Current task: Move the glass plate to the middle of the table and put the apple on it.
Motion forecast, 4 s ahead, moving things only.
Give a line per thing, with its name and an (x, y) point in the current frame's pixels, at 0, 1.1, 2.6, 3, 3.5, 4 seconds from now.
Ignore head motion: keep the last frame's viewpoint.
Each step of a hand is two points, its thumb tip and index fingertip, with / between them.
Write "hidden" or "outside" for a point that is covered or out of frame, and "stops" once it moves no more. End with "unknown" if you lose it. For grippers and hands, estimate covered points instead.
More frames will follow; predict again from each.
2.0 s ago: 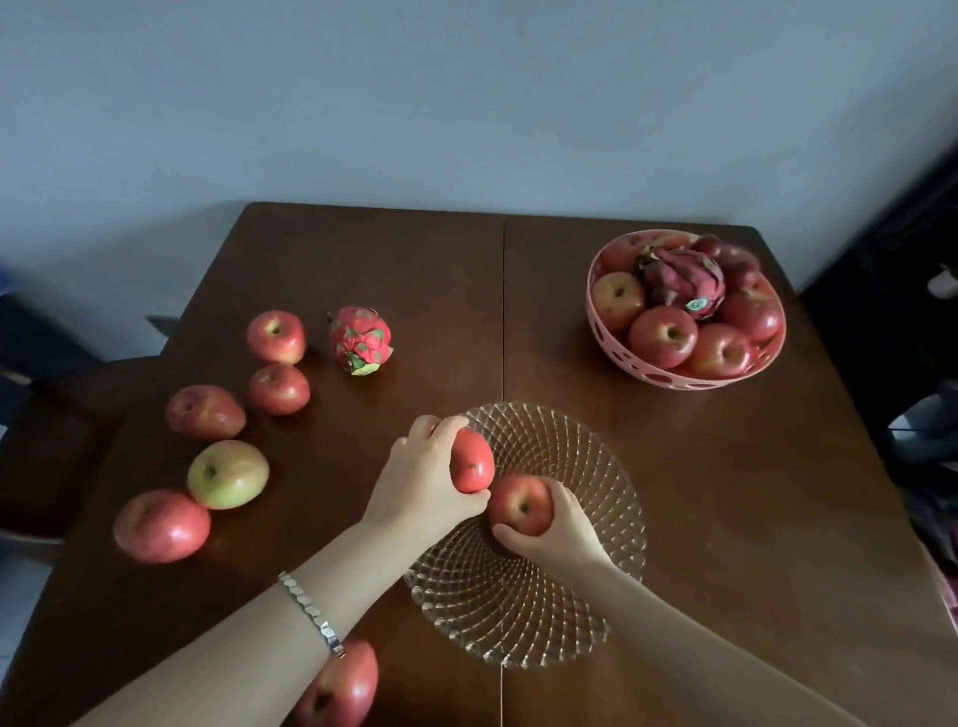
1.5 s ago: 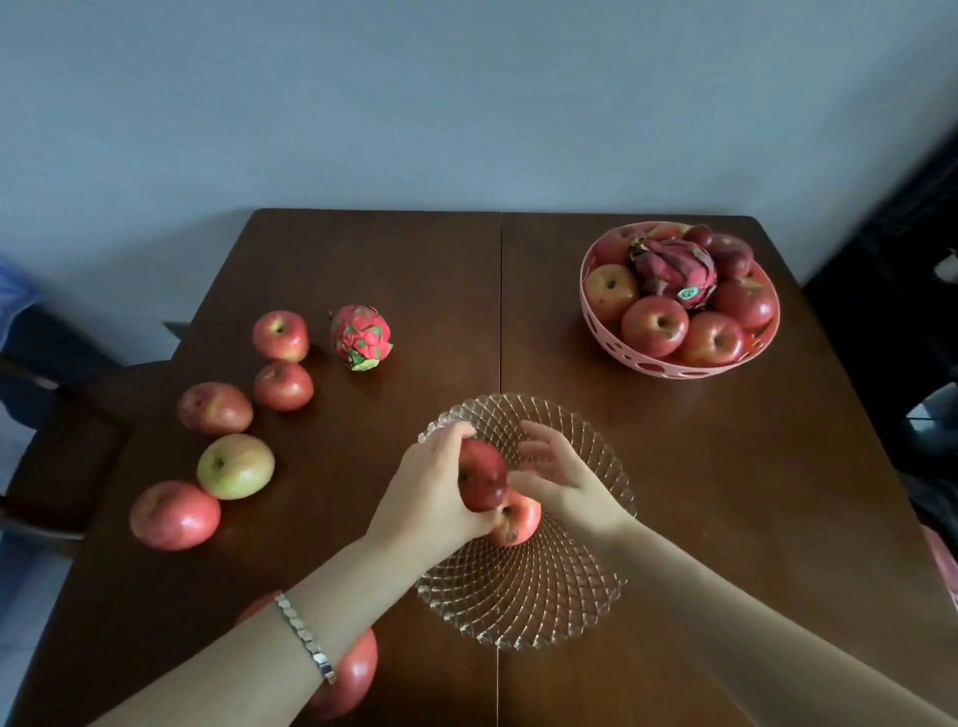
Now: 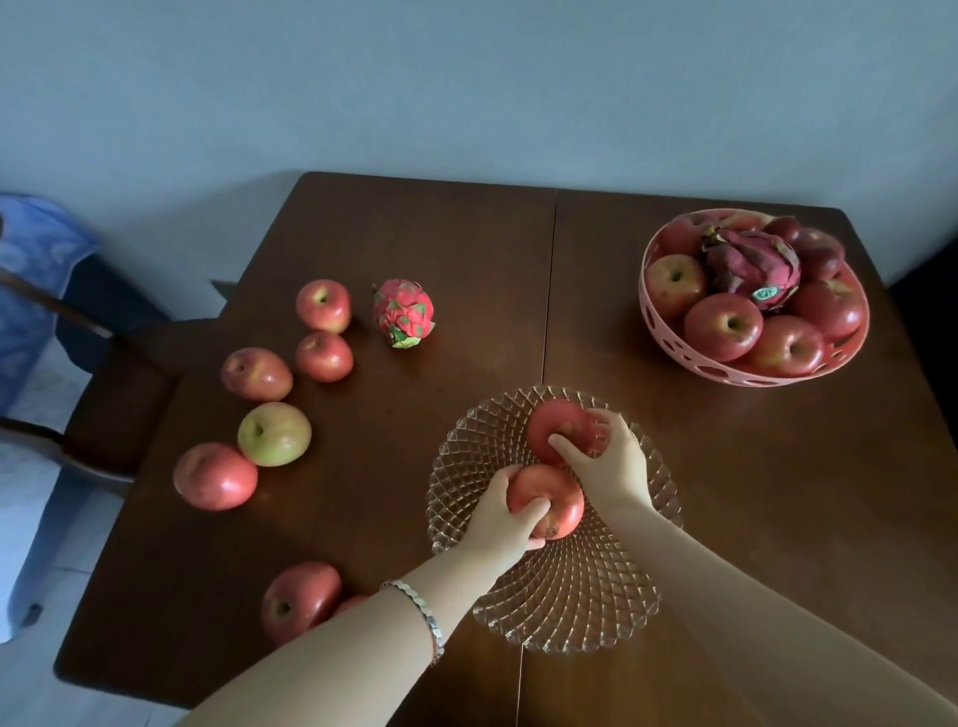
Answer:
dark red apple: (301, 601) (301, 572) (546, 544) (550, 528) (553, 525) (608, 546)
large red apple: (352, 607) (352, 607) (614, 479) (616, 470) (611, 493) (613, 490)
left hand: (550, 498)/(531, 463) (335, 539)/(305, 538) (557, 501)/(560, 504) (570, 483)/(550, 485) (560, 482)/(567, 493) (546, 479)/(565, 514)
right hand: (549, 439)/(584, 409) (351, 636)/(357, 554) (600, 499)/(610, 439) (604, 471)/(621, 435) (587, 509)/(581, 459) (588, 562)/(595, 500)

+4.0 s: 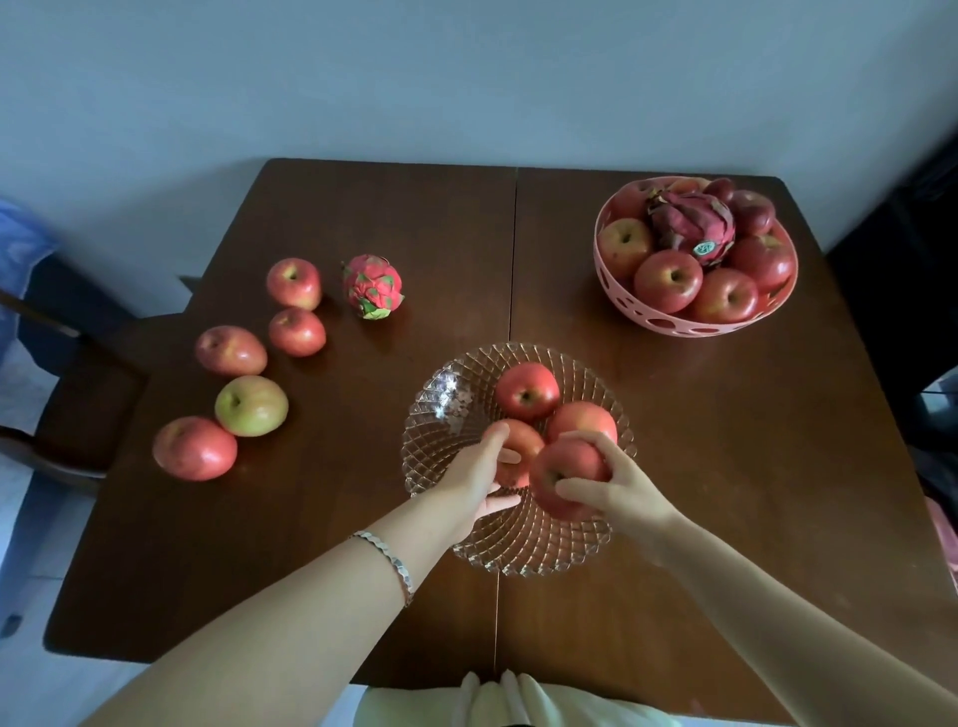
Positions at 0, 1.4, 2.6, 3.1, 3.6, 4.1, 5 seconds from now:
dark red apple: (569, 478) (567, 491) hidden (555, 499) stops
yellow-green apple: (251, 405) (251, 405) (240, 411) (305, 406) (463, 458) (477, 487) (460, 471)
large pinkish-red apple: (195, 448) (195, 448) (201, 444) (242, 409) (423, 402) (451, 428) (444, 417)
left hand: (511, 424)/(529, 453) (511, 456)/(509, 466) (229, 450)/(201, 407) (274, 426)/(236, 389) (421, 379)/(442, 399) (440, 408)/(486, 434) (443, 398)/(449, 415)
right hand: (549, 490)/(555, 438) (555, 530)/(574, 457) (246, 429)/(210, 374) (271, 443)/(282, 369) (425, 498)/(474, 410) (472, 528)/(484, 413) (556, 438)/(554, 390)

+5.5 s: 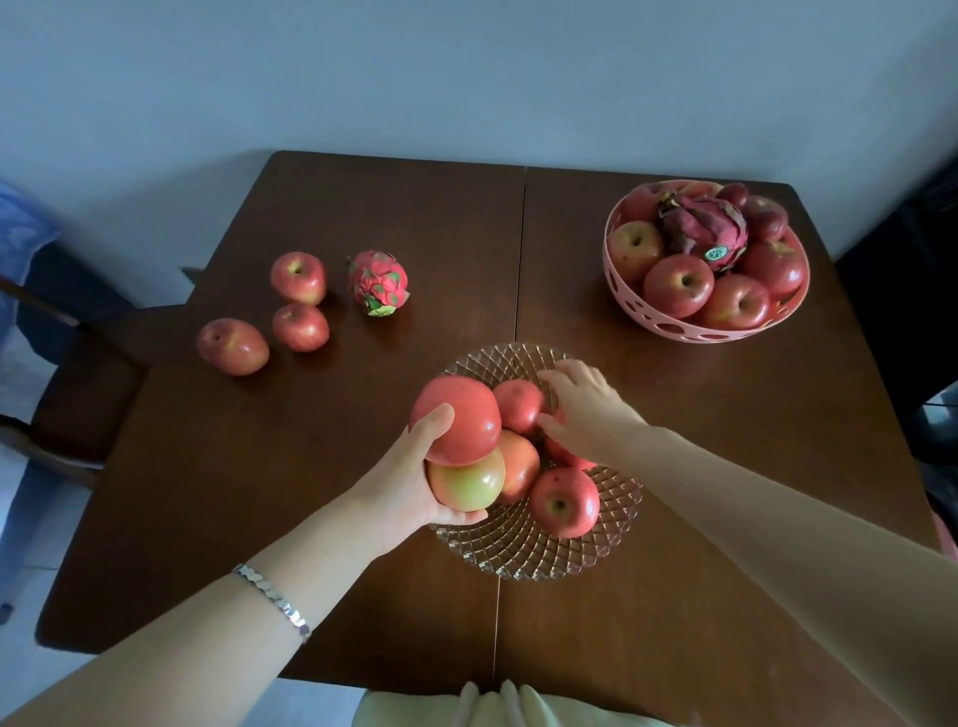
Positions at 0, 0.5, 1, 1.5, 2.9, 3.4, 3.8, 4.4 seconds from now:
red apple: (516, 406) (525, 391) (530, 392) (520, 393) (542, 388) stops
dark red apple: (564, 502) (564, 502) (564, 502) (564, 502) (564, 502) (542, 510) (550, 510) (567, 505)
large red apple: (569, 447) (569, 447) (569, 447) (569, 447) (595, 447) (588, 442) stops
yellow-green apple: (467, 471) (469, 470) (480, 462) (483, 459) (457, 475) (466, 469) stops
large pinkish-red apple: (454, 417) (457, 417) (466, 405) (472, 400) (459, 418) (469, 412) (472, 413) (463, 411)
right hand: (538, 411)/(535, 367) (543, 372)/(548, 363) (541, 400)/(523, 363) (503, 413)/(509, 359) (502, 438)/(530, 424) (515, 532)/(520, 457) (546, 600)/(550, 519) (443, 510)/(476, 431)

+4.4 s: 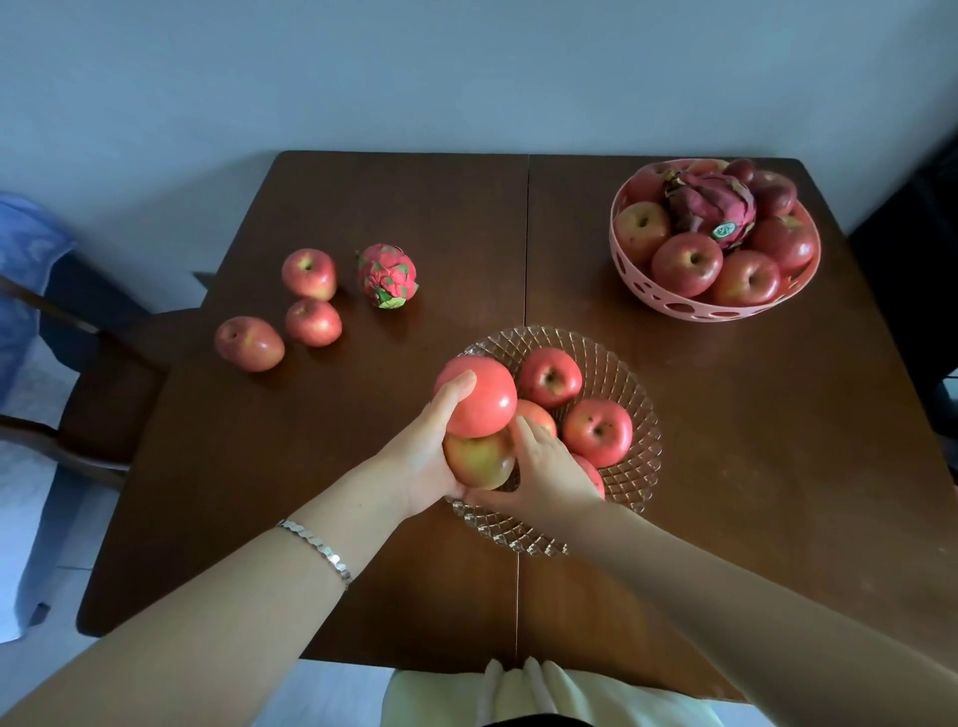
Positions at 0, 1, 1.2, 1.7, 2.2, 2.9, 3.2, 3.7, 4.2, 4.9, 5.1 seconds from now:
yellow-green apple: (479, 454) (504, 494) stops
large pinkish-red apple: (476, 396) (477, 407) (485, 414) (444, 382) (482, 379) (509, 366) (497, 366) stops
small red apple: (313, 321) (313, 321) (313, 321) (313, 321) (313, 321) (313, 321) (313, 321) (312, 313) (391, 343) (472, 426) (473, 423)
left hand: (478, 376)/(477, 396) (481, 387)/(474, 397) (498, 400)/(478, 398) (469, 411)/(435, 347) (475, 415)/(498, 344) (489, 393)/(526, 335) (452, 384)/(474, 311) (347, 330)/(310, 298) (413, 356)/(392, 324) (484, 430)/(473, 379) (484, 432)/(475, 389)
right hand: (461, 492)/(490, 416) (506, 562)/(504, 481) (518, 578)/(489, 474) (487, 498)/(484, 454) (486, 438)/(507, 399) (495, 399)/(523, 355) (475, 383)/(485, 324) (476, 379)/(486, 323) (473, 380)/(485, 324) (471, 370)/(495, 332) (471, 368)/(495, 335)

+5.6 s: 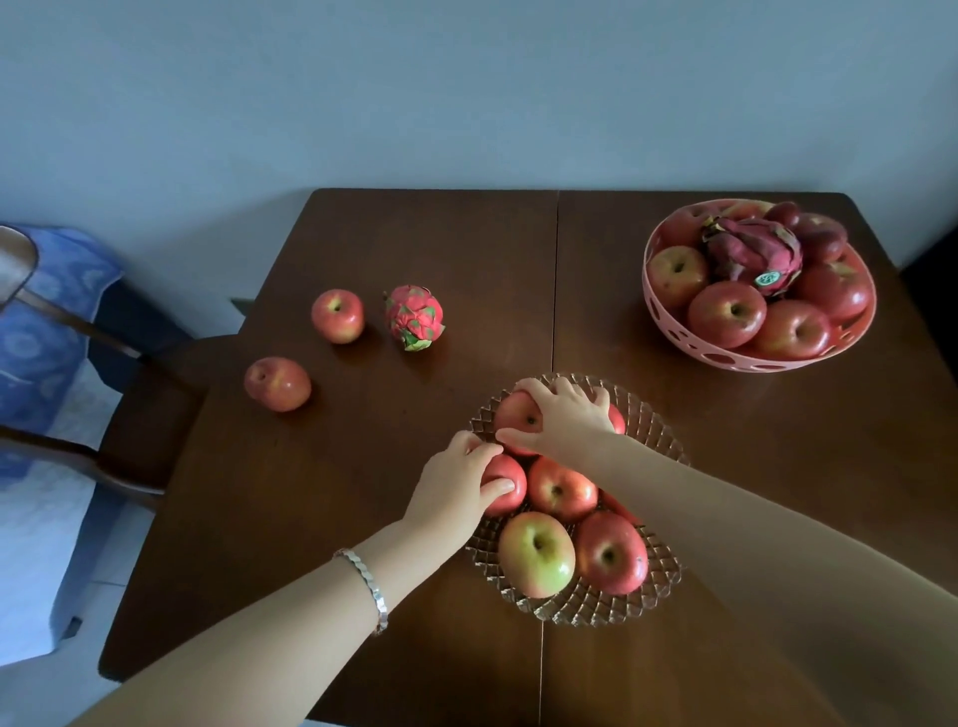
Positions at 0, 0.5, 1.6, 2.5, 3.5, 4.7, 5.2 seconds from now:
dull red apple: (277, 384) (277, 384) (277, 384) (286, 383) (533, 505) (543, 470) (543, 467)
red apple with yellow top: (338, 315) (338, 315) (338, 315) (333, 341) (574, 444) (598, 423) (603, 431)
left hand: (510, 474)/(502, 438) (573, 530)/(539, 416) (336, 395)/(322, 366) (309, 388)/(285, 354) (563, 549)/(532, 467) (574, 512)/(538, 429) (577, 500)/(538, 430)
right hand: (496, 428)/(516, 385) (551, 482)/(568, 406) (399, 388)/(399, 389) (321, 373)/(329, 313) (558, 493)/(556, 397) (579, 470)/(595, 381) (597, 487)/(597, 389)

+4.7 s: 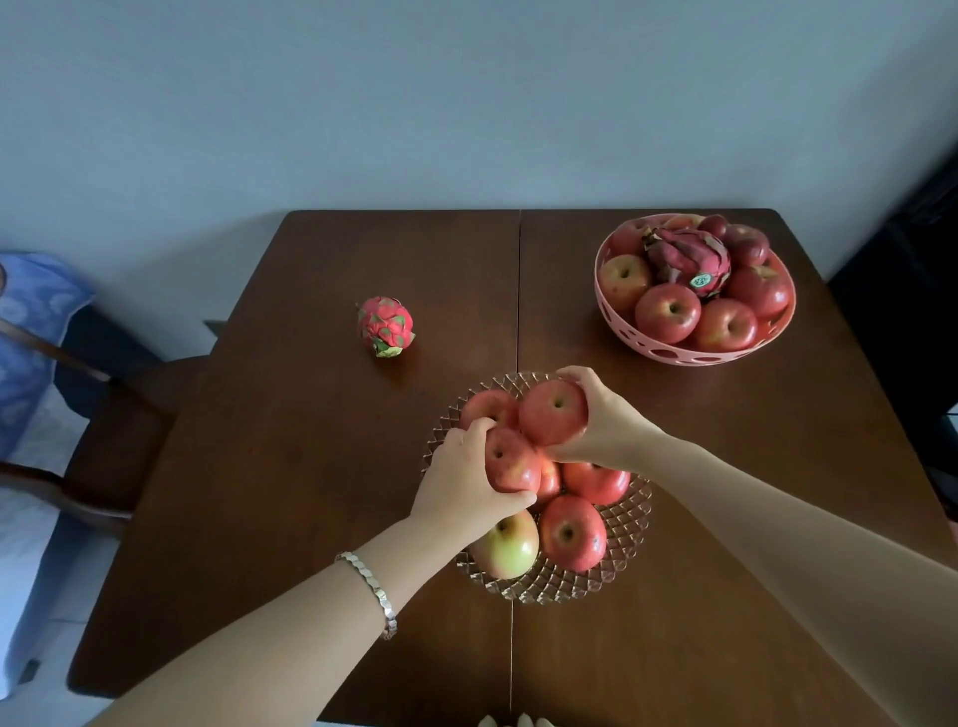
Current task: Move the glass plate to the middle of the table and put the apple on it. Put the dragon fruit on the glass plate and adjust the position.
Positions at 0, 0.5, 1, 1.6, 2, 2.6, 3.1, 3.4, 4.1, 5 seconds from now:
clear glass plate: (536, 487) (536, 487) (536, 487) (536, 487) (536, 487) (536, 487) (536, 507) (543, 527) stops
dull red apple: (507, 462) (508, 460) (507, 467) (522, 503) stops
red apple with yellow top: (552, 411) (558, 418) (563, 428) (551, 430) (551, 430) (551, 430) (551, 430) (551, 430) (530, 451) (523, 446)
small pink dragon fruit with green scales: (386, 325) (386, 325) (386, 325) (387, 318) (422, 307) (640, 384) (640, 463) (606, 471) (610, 481) (610, 485)
left hand: (532, 492)/(499, 419) (535, 481)/(500, 420) (537, 458)/(499, 413) (422, 328)/(370, 286) (440, 298)/(407, 269) (441, 386)/(440, 384) (437, 498)/(434, 481) (465, 458)/(451, 408) (580, 517)/(542, 413) (548, 477)/(532, 402)
right hand: (537, 454)/(550, 375) (554, 470)/(552, 382) (554, 484)/(555, 375) (478, 336)/(473, 331) (481, 297)/(490, 288) (632, 345)/(633, 349) (622, 436)/(653, 431) (583, 458)/(613, 430) (581, 442)/(598, 422) (580, 479)/(610, 433)

